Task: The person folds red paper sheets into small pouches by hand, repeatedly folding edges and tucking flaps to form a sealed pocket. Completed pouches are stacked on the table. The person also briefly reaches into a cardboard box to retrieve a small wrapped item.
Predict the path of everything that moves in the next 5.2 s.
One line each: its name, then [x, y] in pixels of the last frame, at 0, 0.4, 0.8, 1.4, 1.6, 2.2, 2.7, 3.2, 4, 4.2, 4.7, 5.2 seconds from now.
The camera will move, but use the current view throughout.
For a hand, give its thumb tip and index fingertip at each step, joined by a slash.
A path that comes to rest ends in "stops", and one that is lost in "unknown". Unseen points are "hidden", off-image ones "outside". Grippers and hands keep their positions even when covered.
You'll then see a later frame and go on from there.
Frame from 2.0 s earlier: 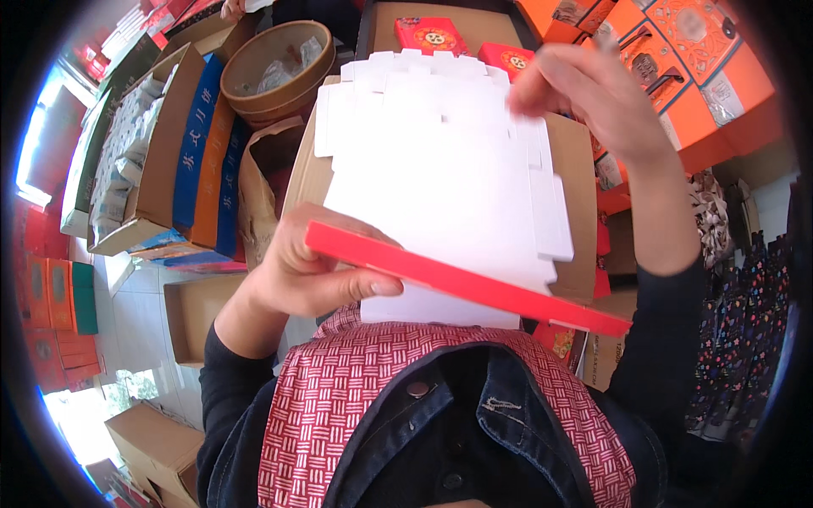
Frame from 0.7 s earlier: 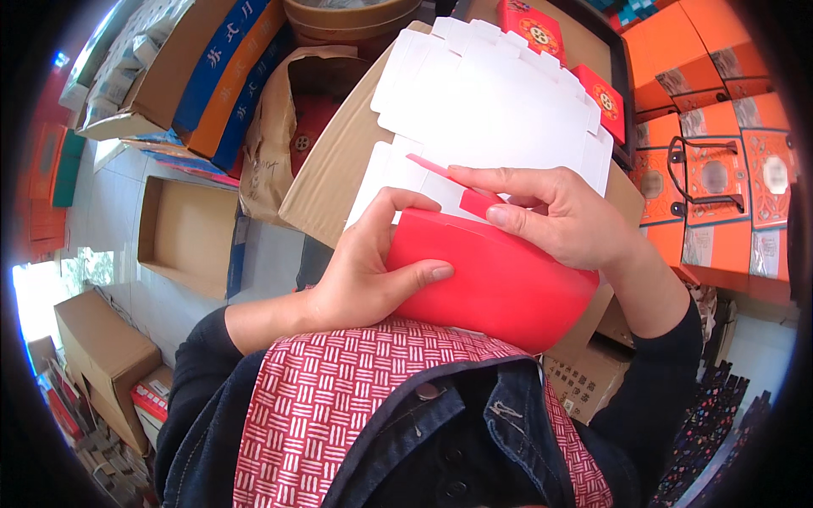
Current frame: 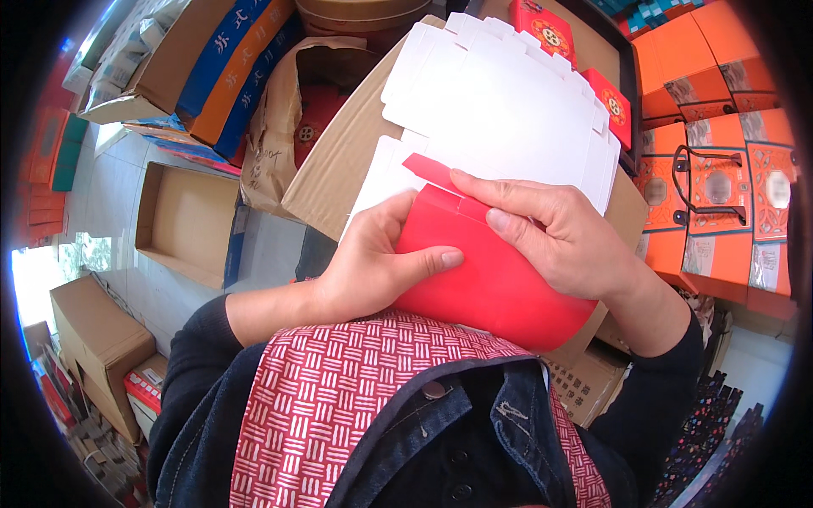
red paper box: [493, 269] [492, 270] [488, 271] [485, 273] [485, 271] [483, 174] [503, 166] [497, 160] [491, 159] [489, 160] [475, 163] [478, 162]
left hand: [460, 253]/[449, 206] [456, 227]/[463, 212] [445, 203]/[462, 208] [447, 206]/[459, 214] [447, 210]/[451, 223] [534, 40]/[510, 38] [518, 256]/[522, 247] [505, 241]/[513, 218] [501, 237]/[509, 209] [498, 232]/[509, 206] [512, 240]/[527, 220] [511, 243]/[522, 220]
right hand: [497, 216]/[463, 182] [510, 225]/[475, 190] [520, 230]/[485, 202] [519, 240]/[483, 213] [521, 243]/[482, 219] [593, 235]/[576, 202] [556, 235]/[559, 208] [562, 216]/[558, 186] [562, 228]/[565, 179] [564, 232]/[561, 184] [545, 241]/[551, 202] [545, 248]/[550, 203]

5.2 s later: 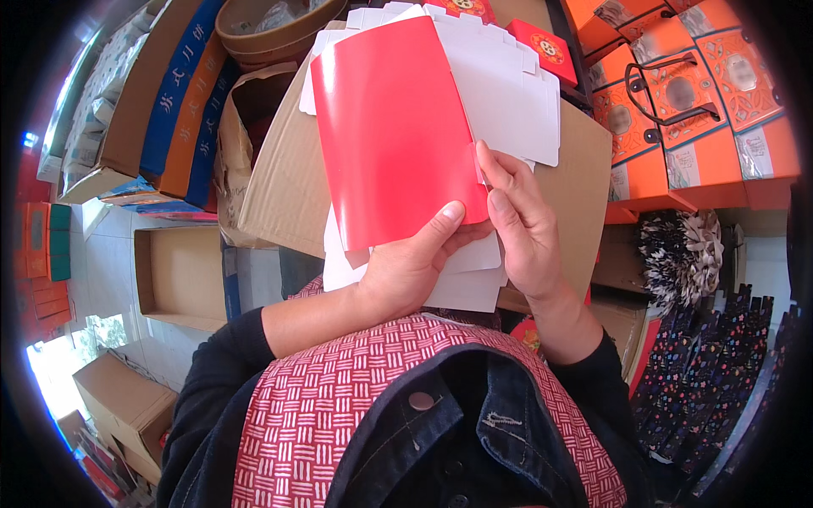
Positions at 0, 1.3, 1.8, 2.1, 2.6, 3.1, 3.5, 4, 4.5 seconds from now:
red paper box: [396, 133] [446, 172] [446, 187] [441, 186] [464, 194] [467, 197] [466, 194] [458, 197] [412, 195]
left hand: [454, 201]/[465, 177] [422, 149]/[375, 59] [426, 71]/[428, 52] [419, 64]/[445, 54] [449, 86]/[442, 47] [460, 95]/[454, 44] [465, 94]/[464, 41] [444, 88]/[457, 64] [409, 81]/[421, 70]
right hand: [491, 196]/[480, 149] [484, 192]/[507, 139] [566, 123]/[549, 75] [560, 107]/[530, 87] [523, 54]/[487, 57] [506, 76]/[476, 79] [498, 76]/[473, 80] [520, 73]/[498, 72] [506, 95]/[489, 90]

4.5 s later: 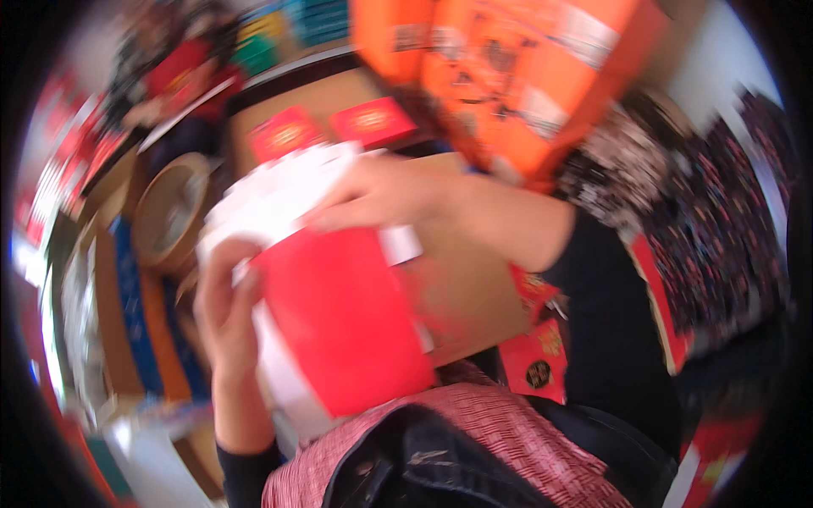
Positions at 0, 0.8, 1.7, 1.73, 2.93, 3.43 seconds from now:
red paper box: [343, 317] [303, 314] [368, 322] [369, 322] [297, 244] [361, 255]
left hand: [257, 267]/[259, 254] [261, 249]/[263, 226] [319, 284]/[311, 257] [320, 283]/[311, 257] [183, 249]/[182, 258] [125, 341]/[119, 342]
right hand: [321, 227]/[316, 225] [308, 213]/[316, 213] [370, 215]/[370, 217] [370, 216]/[372, 218] [407, 199]/[374, 189] [465, 178]/[454, 164]

